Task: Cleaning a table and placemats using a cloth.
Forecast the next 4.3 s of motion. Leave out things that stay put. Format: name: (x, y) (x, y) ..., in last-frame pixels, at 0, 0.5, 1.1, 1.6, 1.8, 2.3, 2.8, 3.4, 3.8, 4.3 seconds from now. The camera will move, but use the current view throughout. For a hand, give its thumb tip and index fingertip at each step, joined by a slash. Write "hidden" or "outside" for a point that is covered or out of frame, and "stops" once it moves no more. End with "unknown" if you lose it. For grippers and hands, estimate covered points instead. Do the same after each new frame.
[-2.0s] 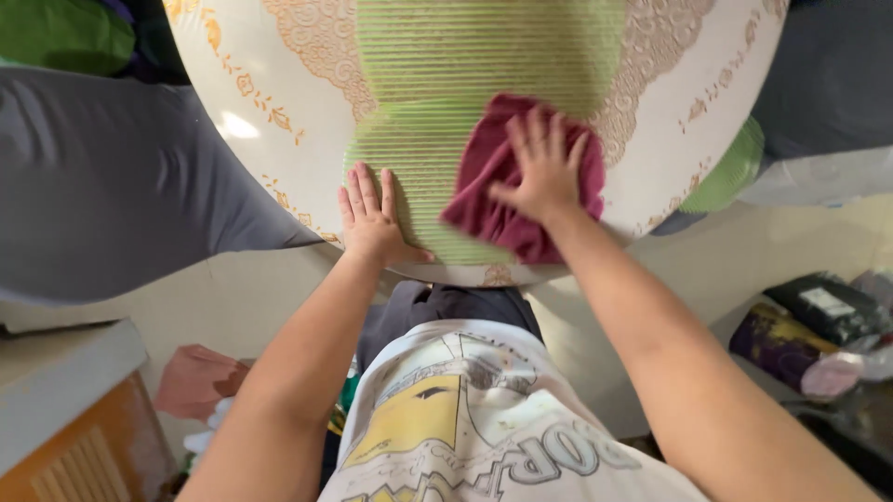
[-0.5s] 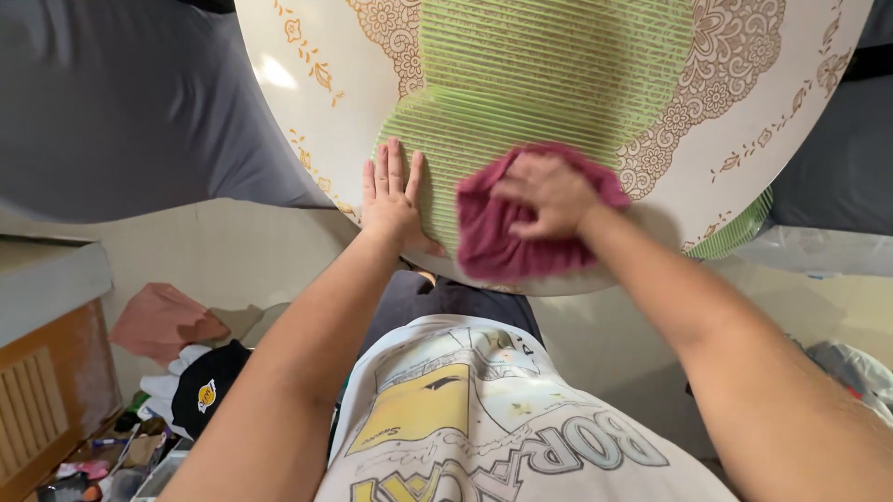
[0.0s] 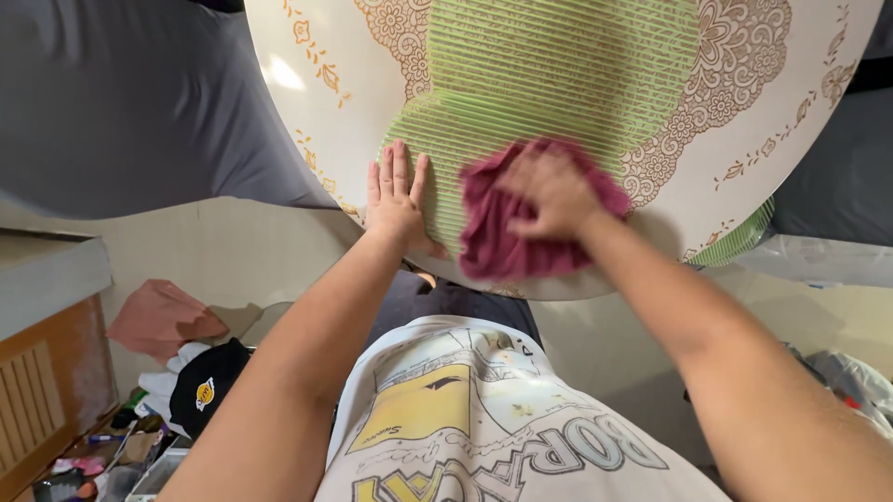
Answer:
maroon cloth: (537, 209) (535, 198) (550, 153) (534, 179) (522, 171) (542, 157) (573, 172) (568, 197) (521, 136) (627, 200)
green striped oval placemat: (491, 176) (492, 174) (492, 181) (493, 182) (495, 175) (493, 173) (494, 175) (500, 175) (508, 178) (506, 192)
left hand: (440, 262)/(419, 153) (436, 257)/(418, 149) (437, 260)/(419, 150) (439, 262)/(418, 153) (439, 252)/(419, 148) (442, 255)/(418, 148) (449, 259)/(419, 148) (449, 254)/(419, 143) (447, 255)/(421, 146) (453, 233)/(413, 144)
right hand: (509, 227)/(499, 177) (508, 218)/(495, 171) (519, 171)/(529, 117) (503, 206)/(493, 159) (475, 202)/(485, 155) (499, 178)/(515, 131) (527, 186)/(537, 146) (529, 190)/(562, 161) (469, 155)/(480, 109) (585, 202)/(615, 173)

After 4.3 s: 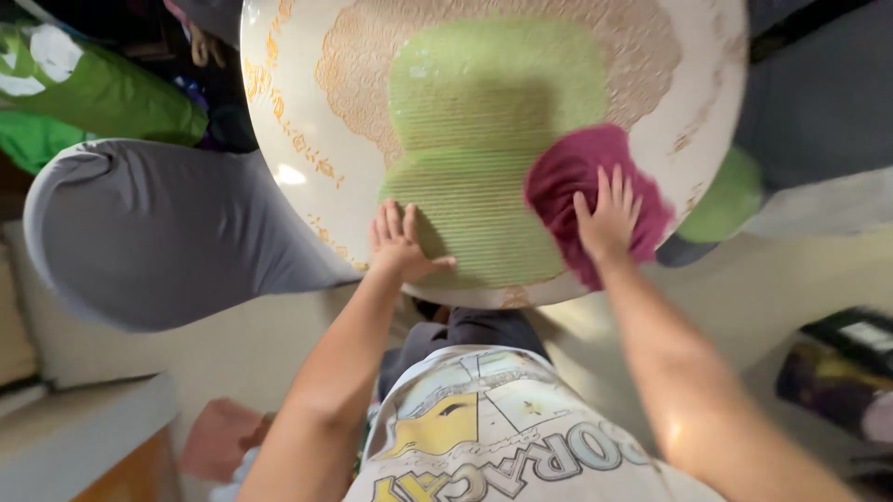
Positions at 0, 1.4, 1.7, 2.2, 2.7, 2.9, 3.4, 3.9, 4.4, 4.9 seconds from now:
maroon cloth: (594, 199) (562, 249) (501, 258) (500, 248) (502, 235) (503, 278) (733, 213) (584, 218) (506, 218) (512, 234)
green striped oval placemat: (488, 218) (459, 182) (453, 183) (463, 223) (470, 224) (473, 233) (497, 234) (495, 239) (476, 237) (485, 240)
left hand: (452, 263)/(403, 199) (431, 247)/(420, 222) (424, 240)/(399, 195) (441, 294)/(385, 222) (445, 297)/(392, 221) (438, 310)/(402, 230) (391, 248)/(405, 232) (439, 246)/(404, 197) (446, 282)/(414, 216) (440, 304)/(412, 220)
right hand: (559, 210)/(578, 180) (586, 215)/(576, 210) (516, 233)/(505, 235) (473, 252)/(488, 213) (490, 241)/(486, 217) (504, 278)/(492, 266) (833, 221)/(757, 179) (607, 203)/(603, 177) (525, 200)/(559, 176) (512, 238)/(492, 206)

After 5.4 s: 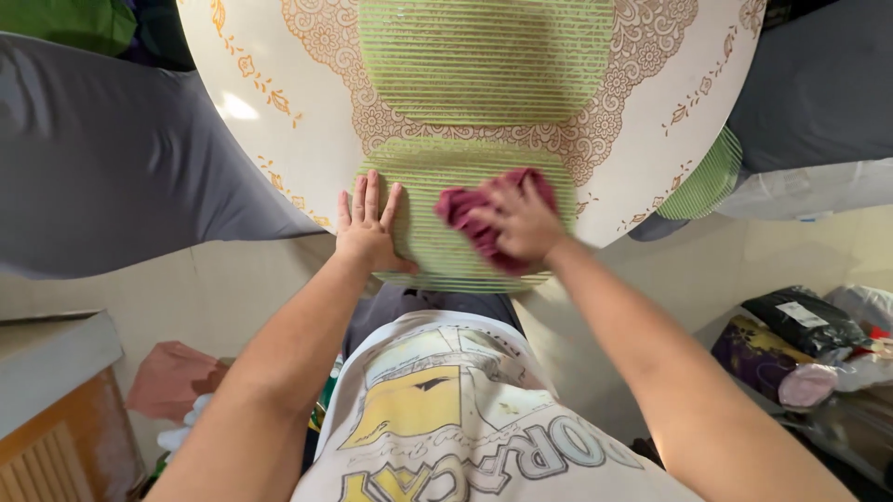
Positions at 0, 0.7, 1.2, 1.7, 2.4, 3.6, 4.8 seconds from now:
maroon cloth: (500, 216) (537, 162) (547, 159) (551, 170) (542, 217) (533, 232) (594, 190)
green striped oval placemat: (465, 213) (468, 212) (468, 211) (468, 198) (466, 197) (429, 143) (444, 194)
left hand: (416, 274)/(393, 180) (418, 274)/(393, 181) (417, 276)/(393, 181) (419, 271)/(387, 178) (421, 270)/(384, 176) (435, 236)/(412, 194) (401, 243)/(369, 146)
right hand: (492, 232)/(473, 207) (503, 151)/(517, 146) (507, 154)/(523, 152) (513, 186)/(526, 183) (506, 204)/(520, 211) (568, 212)/(553, 204) (549, 187)/(567, 183)

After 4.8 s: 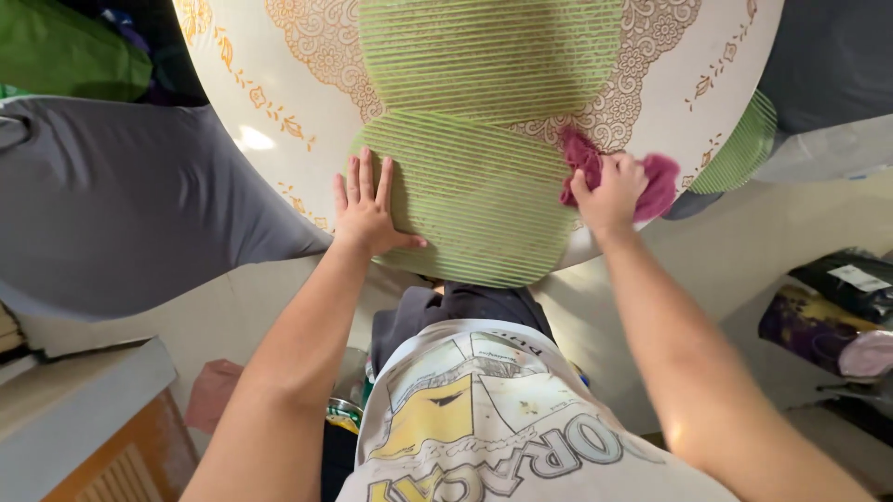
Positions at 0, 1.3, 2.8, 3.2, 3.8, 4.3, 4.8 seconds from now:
maroon cloth: (617, 177) (592, 178) (469, 156) (478, 185) (404, 194) (600, 173) (358, 173)
green striped oval placemat: (463, 198) (404, 223) (182, 200) (171, 177) (188, 162) (203, 173) (174, 196)
left hand: (425, 251)/(384, 158) (343, 299)/(354, 273) (199, 326)/(178, 314) (189, 309)/(174, 297) (195, 300)/(175, 287) (192, 303)/(174, 290) (156, 336)/(133, 324)
right hand: (570, 179)/(587, 173) (580, 165)/(604, 173) (433, 149)/(483, 113) (473, 199)/(457, 165) (389, 211)/(382, 178) (561, 172)/(596, 136) (345, 207)/(333, 169)

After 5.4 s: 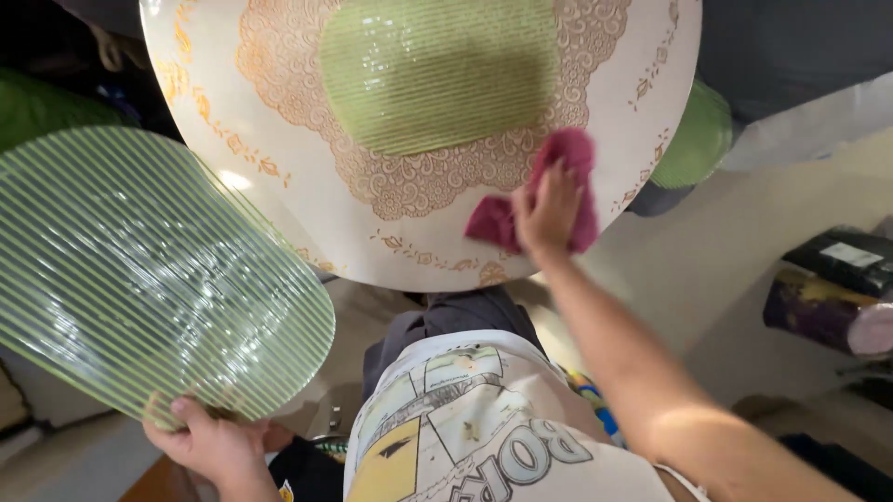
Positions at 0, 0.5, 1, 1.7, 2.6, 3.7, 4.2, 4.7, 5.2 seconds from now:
maroon cloth: (544, 195) (511, 220) (559, 21) (319, 103) (386, 252) stops
green striped oval placemat: (147, 272) (221, 246) (230, 284) (238, 315) (212, 291) (234, 293) stops
green striped oval placemat: (438, 70) (438, 70) (438, 70) (409, 79) (400, 129) (420, 82) (417, 88) (409, 96) (413, 95)
left hand: (179, 404)/(157, 398) (227, 361)/(214, 348) (245, 381)/(233, 372) (245, 409)/(234, 401) (221, 393)/(208, 384) (232, 391)/(218, 379) stops
right hand: (522, 188)/(552, 162) (498, 202)/(523, 175) outside (299, 155)/(281, 121) (454, 121)/(489, 109) (464, 125)/(464, 119) (464, 128)/(458, 130) (452, 147)/(450, 152) (454, 146)/(455, 150)

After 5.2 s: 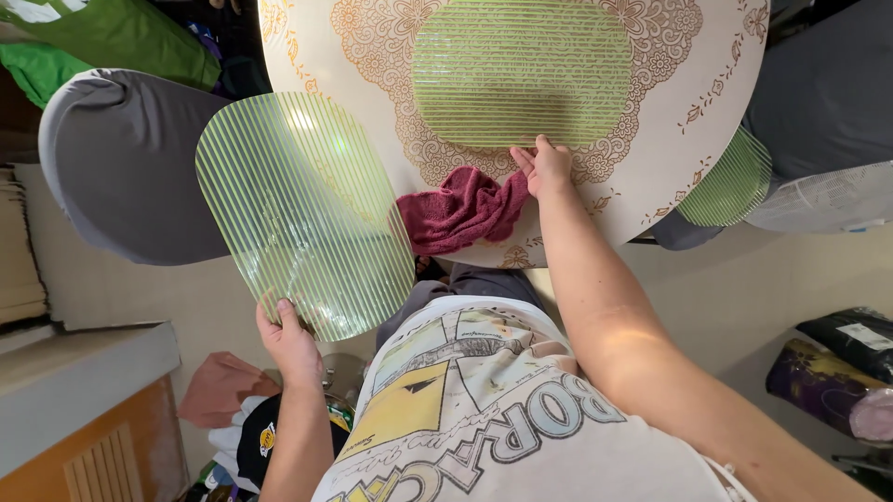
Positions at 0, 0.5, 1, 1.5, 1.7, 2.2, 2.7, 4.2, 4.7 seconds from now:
maroon cloth: (460, 211) (460, 211) (460, 211) (460, 211) (460, 211) (458, 206) (612, 155) (431, 172) (416, 172)
green striped oval placemat: (304, 216) (306, 217) (303, 215) (304, 216) (305, 215) (307, 218) (308, 193) (217, 209) (214, 219)
left hand: (281, 302)/(271, 290) (282, 302)/(272, 289) (280, 301)/(271, 288) (282, 301)/(272, 288) (282, 300)/(272, 287) (285, 301)/(275, 288) (281, 289)/(272, 274) (243, 316)/(227, 306) (221, 319)/(210, 310)
right hand: (541, 133)/(539, 139) (541, 133)/(535, 140) (542, 135)/(528, 150) (540, 135)/(530, 150) (540, 136)/(534, 148) (485, 166)/(523, 148) (603, 157)/(608, 152) (413, 219)/(408, 205) (411, 212)/(405, 196)

